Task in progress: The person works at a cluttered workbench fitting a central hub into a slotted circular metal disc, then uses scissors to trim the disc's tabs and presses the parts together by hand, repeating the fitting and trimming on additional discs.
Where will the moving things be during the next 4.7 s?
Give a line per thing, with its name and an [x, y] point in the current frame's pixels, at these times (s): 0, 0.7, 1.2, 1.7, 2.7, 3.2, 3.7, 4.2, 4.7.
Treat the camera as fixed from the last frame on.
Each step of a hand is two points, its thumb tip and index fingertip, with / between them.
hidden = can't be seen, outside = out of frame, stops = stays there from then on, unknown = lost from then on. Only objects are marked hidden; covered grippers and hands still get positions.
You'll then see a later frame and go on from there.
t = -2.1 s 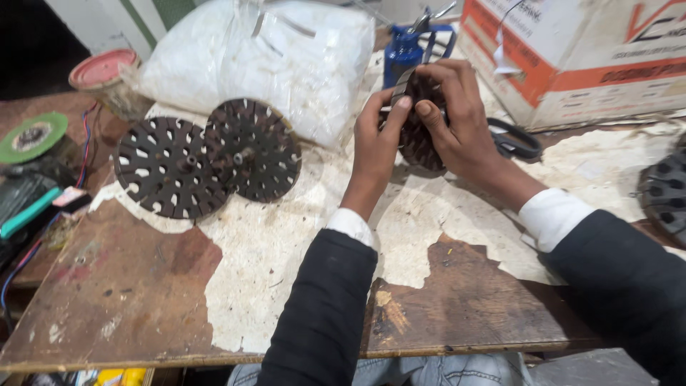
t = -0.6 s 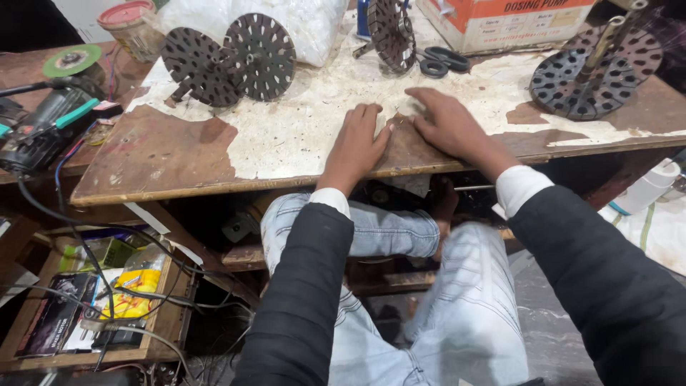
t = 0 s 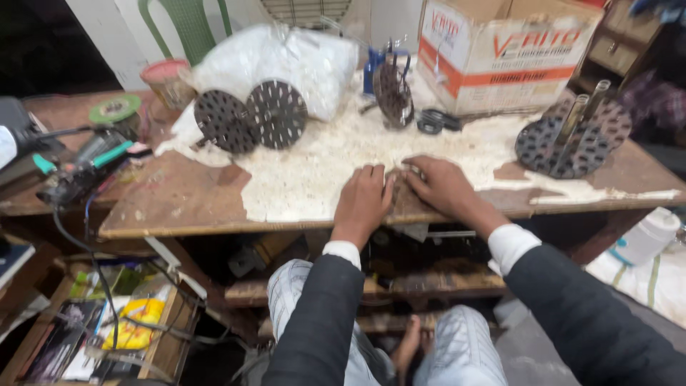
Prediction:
left hand: [393, 178]/[382, 174] [381, 183]/[376, 172] [391, 226]/[381, 195] [369, 321]/[350, 278] outside/[373, 380] [303, 316]/[294, 316] outside outside outside
right hand: [404, 174]/[403, 161] [418, 159]/[417, 157] [419, 154]/[419, 155] unknown

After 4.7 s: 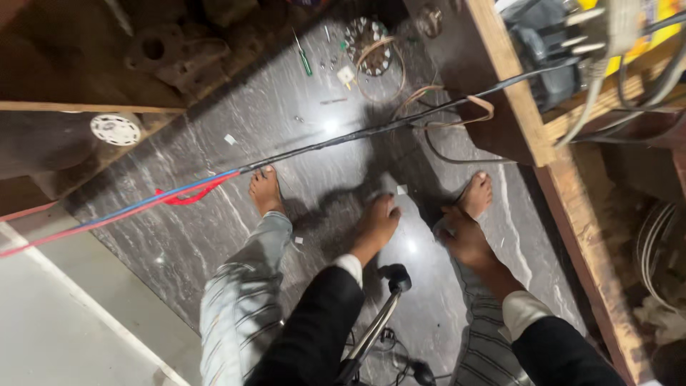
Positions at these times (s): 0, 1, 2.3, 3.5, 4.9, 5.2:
small white insulation paper piece: [402, 190] [402, 190] [417, 221] outside outside outside
left hand: [400, 202]/[392, 188] [329, 231]/[338, 214] [407, 234]/[409, 233] outside outside outside
right hand: [433, 226]/[436, 210] [363, 220]/[384, 211] [430, 236]/[427, 228] outside outside outside

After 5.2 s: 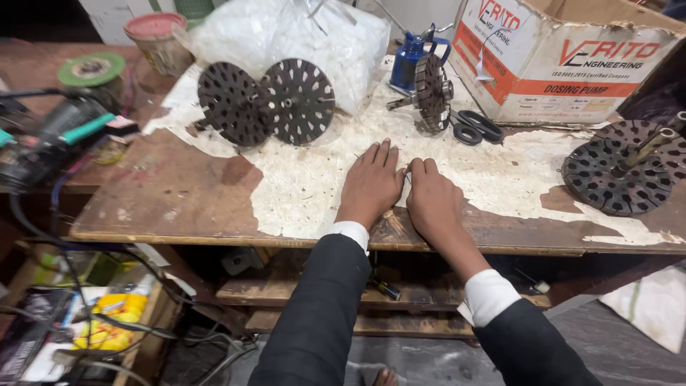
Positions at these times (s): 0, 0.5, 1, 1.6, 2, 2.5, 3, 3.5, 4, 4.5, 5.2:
slotted metal disc with shaft and bearing: [431, 94] [431, 94] [431, 94] [432, 96] [434, 88] [437, 88] [435, 94] [436, 79] stops
black-handled scissors: [473, 127] [473, 127] [473, 127] [473, 127] [473, 127] [473, 127] [473, 127] [473, 127] [468, 125] [465, 125] [469, 105]
small white insulation paper piece: [404, 190] [386, 189] [405, 174] [467, 82] [439, 78] [413, 90] [416, 99] [410, 88] [406, 80] [391, 84] [366, 90]
left hand: [403, 170]/[394, 147] [384, 174]/[380, 152] [381, 181]/[375, 164] [404, 103]/[398, 82] [397, 100]/[397, 73] [408, 93]/[408, 86] [411, 96]/[411, 94] [407, 91]/[406, 82] [403, 84]/[401, 87] [388, 85]/[390, 79] [364, 82]/[369, 85]
right hand: [415, 179]/[415, 172] [394, 182]/[398, 177] [404, 162]/[398, 156] [465, 75]/[465, 70] [448, 76]/[446, 71] [422, 90]/[421, 83] [426, 98]/[423, 93] [452, 130]/[460, 119] [452, 163]/[458, 138] [453, 162]/[460, 136] [479, 114]/[463, 126]

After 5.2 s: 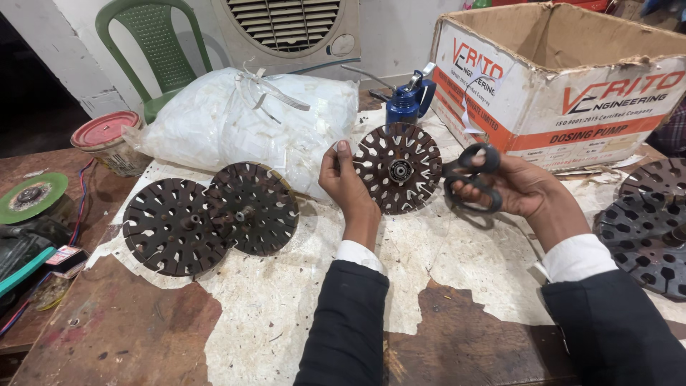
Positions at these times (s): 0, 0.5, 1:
black-handled scissors: [463, 175] [426, 132] [369, 138]
small white insulation paper piece: [348, 147] [371, 134] [362, 130]
left hand: [343, 140]/[351, 141] [363, 131]/[369, 128] [357, 129]/[345, 115]
right hand: [478, 153]/[462, 165] [438, 171]/[427, 130] [426, 139]/[373, 155]

